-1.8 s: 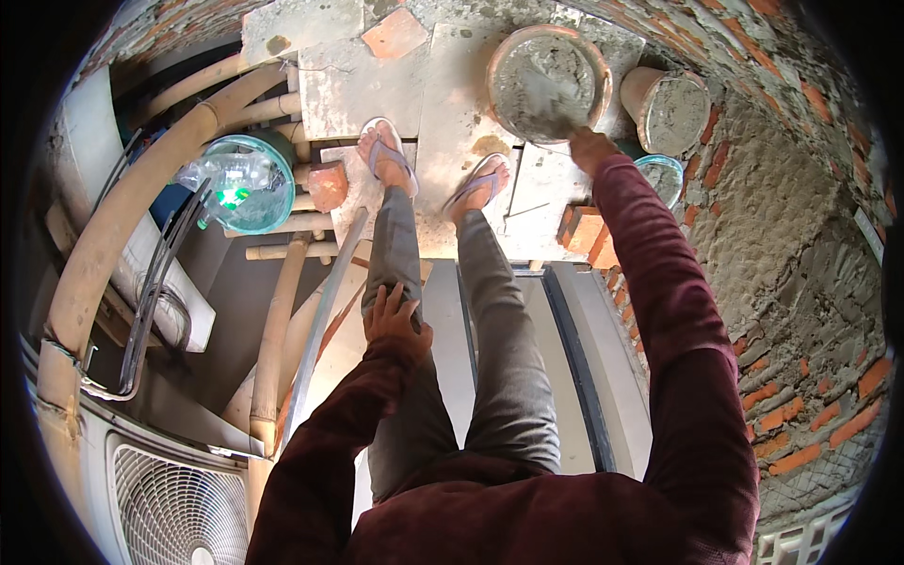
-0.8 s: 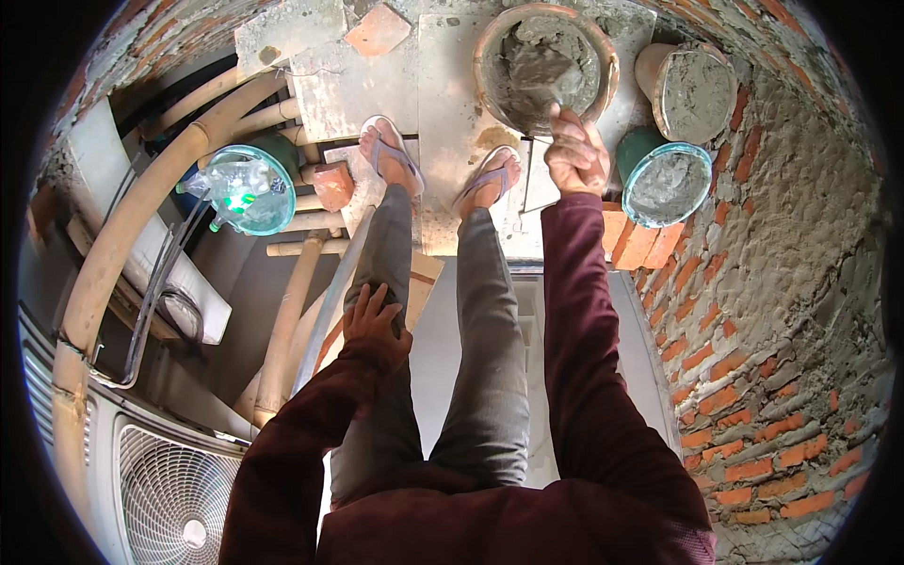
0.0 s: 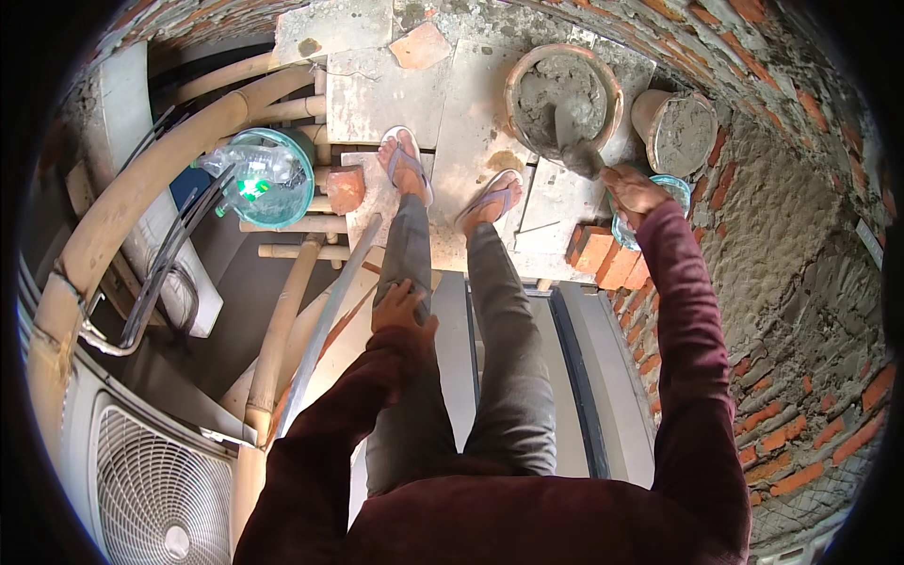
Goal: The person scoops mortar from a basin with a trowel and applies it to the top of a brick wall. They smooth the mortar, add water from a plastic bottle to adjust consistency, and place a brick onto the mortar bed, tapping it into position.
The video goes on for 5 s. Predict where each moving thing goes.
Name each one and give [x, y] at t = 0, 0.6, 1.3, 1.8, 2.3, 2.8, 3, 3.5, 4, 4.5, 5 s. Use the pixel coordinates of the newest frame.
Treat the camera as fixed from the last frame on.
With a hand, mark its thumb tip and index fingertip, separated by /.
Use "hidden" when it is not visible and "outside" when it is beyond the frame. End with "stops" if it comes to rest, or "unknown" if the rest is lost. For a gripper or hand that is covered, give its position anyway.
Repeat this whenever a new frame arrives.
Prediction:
metal trowel with wooden handle: [579, 153] [605, 136] [579, 125] [574, 132] [573, 137] [626, 157] [627, 141] [560, 126] [584, 142] [581, 153] [607, 140]
clear plastic bottle with green cap: [237, 158] [251, 163] [251, 175] [260, 213] [400, 215] [543, 216] [535, 213] [526, 190] [515, 183] [498, 185] [505, 186]
left hand: [426, 313]/[417, 290] [232, 161]/[236, 185] [224, 166]/[232, 172] [260, 223]/[247, 225] [387, 227]/[387, 207] [541, 161]/[551, 183] [534, 156]/[546, 178] [534, 138]/[547, 161] [533, 129]/[541, 144] [525, 144]/[524, 136] [528, 132]/[534, 151]
right hand: [599, 163]/[604, 181] [622, 181]/[620, 164] [637, 144]/[620, 160] [584, 160]/[589, 169] [586, 170]/[586, 175] [639, 210]/[646, 189] [637, 191]/[639, 174] [575, 139]/[563, 143] [603, 169]/[591, 171] [588, 183]/[588, 173] [616, 183]/[616, 167]

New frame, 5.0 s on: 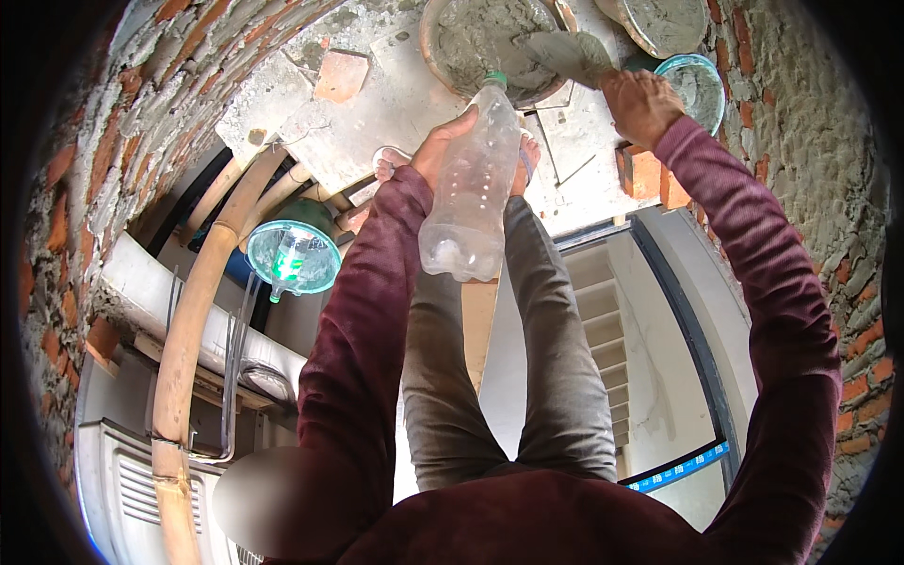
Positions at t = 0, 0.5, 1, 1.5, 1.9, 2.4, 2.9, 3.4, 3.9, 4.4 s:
metal trowel with wooden handle: [579, 58] [518, 56] [533, 59] [511, 62] [580, 51] [520, 48] [549, 68] [533, 51] [548, 57] [541, 45]
clear plastic bottle with green cap: [473, 184] [475, 175] [485, 174] [475, 199] [482, 195] [482, 164] [467, 158] [440, 171] [310, 304] [321, 269]
left hand: [471, 107]/[496, 121] [476, 110]/[496, 130] [489, 125]/[487, 140] [496, 156]/[488, 158] [510, 180]/[496, 156] [528, 185]/[505, 143] [521, 182]/[500, 131] [499, 183]/[473, 136] [313, 311]/[305, 311] [307, 290]/[315, 278]
right hand: [616, 104]/[608, 83] [570, 59]/[547, 76] [565, 97]/[568, 88] [569, 97]/[567, 89] [626, 90]/[622, 78] [582, 47]/[560, 68] [596, 122]/[589, 108] [605, 95]/[598, 90] [621, 91]/[599, 71] [592, 88]/[587, 73]

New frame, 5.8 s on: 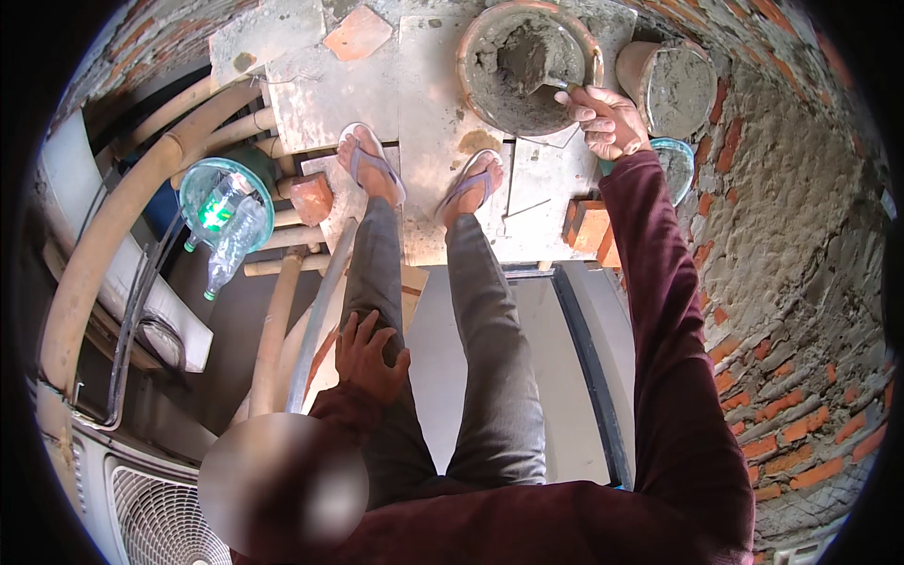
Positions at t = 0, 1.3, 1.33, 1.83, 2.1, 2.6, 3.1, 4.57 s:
metal trowel with wooden handle: [534, 71] [595, 122] [589, 124] [523, 108] [516, 108] [563, 120] hidden hidden
left hand: [403, 355]/[391, 334] [400, 346]/[389, 326] [398, 344]/[388, 325] [381, 349]/[371, 328] [377, 348]/[367, 327] [386, 332]/[372, 309] [180, 529]/[137, 525] [202, 198]/[217, 165]
right hand: [586, 93]/[561, 101] [611, 172]/[613, 165] [607, 171]/[610, 166] [520, 141]/[524, 135] [522, 144]/[527, 140] [575, 196]/[579, 185] unknown

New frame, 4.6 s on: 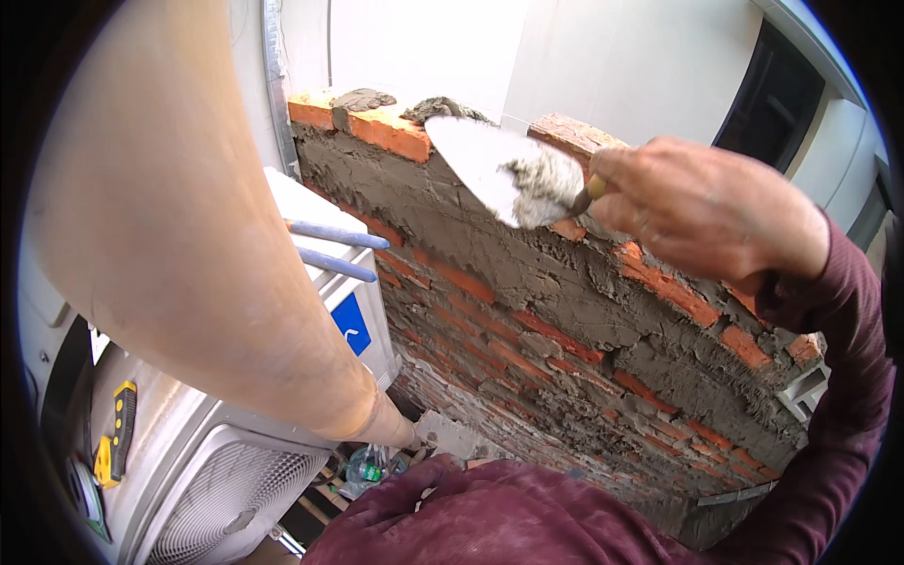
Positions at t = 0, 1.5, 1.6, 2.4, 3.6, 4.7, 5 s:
metal trowel with wooden handle: [523, 177] [568, 74] [553, 73] [560, 104] hidden [530, 522] [549, 504]
left hand: [459, 472]/[456, 468] [454, 462]/[447, 461] [452, 460]/[445, 460] [439, 444]/[436, 443] [478, 491]/[477, 475] [418, 561]/[415, 543] [422, 557]/[419, 541]
right hand: [631, 194]/[645, 196] [633, 69]/[656, 81] [618, 59]/[641, 72] [589, 63]/[621, 67] unknown

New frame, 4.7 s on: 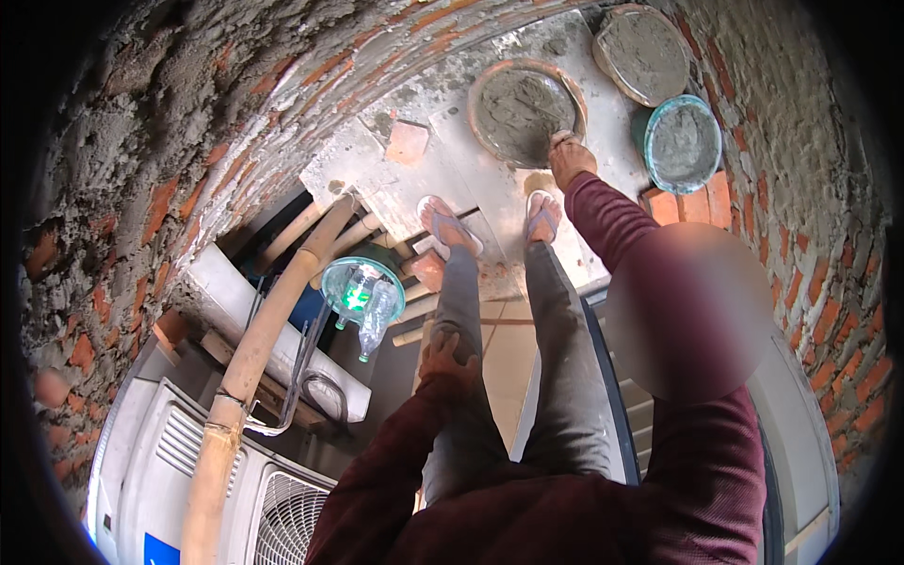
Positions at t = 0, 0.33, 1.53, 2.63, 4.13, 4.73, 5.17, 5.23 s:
metal trowel with wooden handle: [554, 130] [544, 86] [556, 150] [532, 152] hidden hidden hidden hidden
left hand: [475, 366]/[455, 340] [473, 359]/[454, 335] [468, 360]/[453, 338] [471, 368]/[458, 346] outside outside stops
right hand: [560, 160]/[563, 138] [570, 121]/[566, 97] [563, 171]/[574, 168] [551, 181]/[551, 163] unknown

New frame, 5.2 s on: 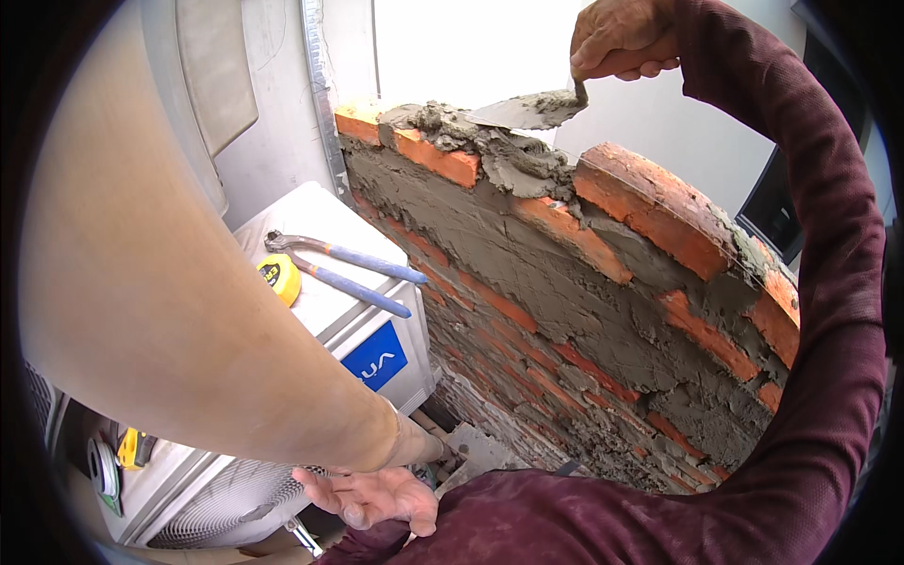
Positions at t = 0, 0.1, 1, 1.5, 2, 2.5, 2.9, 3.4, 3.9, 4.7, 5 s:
metal trowel with wooden handle: [540, 109] [541, 101] [586, 58] [475, 145] [566, 217] [572, 143] [573, 78] [687, 525] [560, 556] [565, 532] [561, 536]
left hand: [419, 535]/[343, 518] [423, 532]/[350, 518] [426, 522]/[357, 507] [417, 523]/[359, 483] [423, 522]/[370, 487] [432, 518]/[385, 479] [427, 546]/[388, 514] [476, 550]/[480, 529] outside/[442, 551] outside/[437, 554] outside/[437, 556]
right hand: [580, 76]/[608, 79] [579, 67]/[605, 72] [652, 40]/[685, 64] [524, 184]/[537, 182] [664, 251]/[674, 246] [497, 110]/[500, 98] [710, 91]/[701, 83] [682, 560]/[690, 556] outside [554, 548]/[559, 544] [556, 556]/[560, 550]

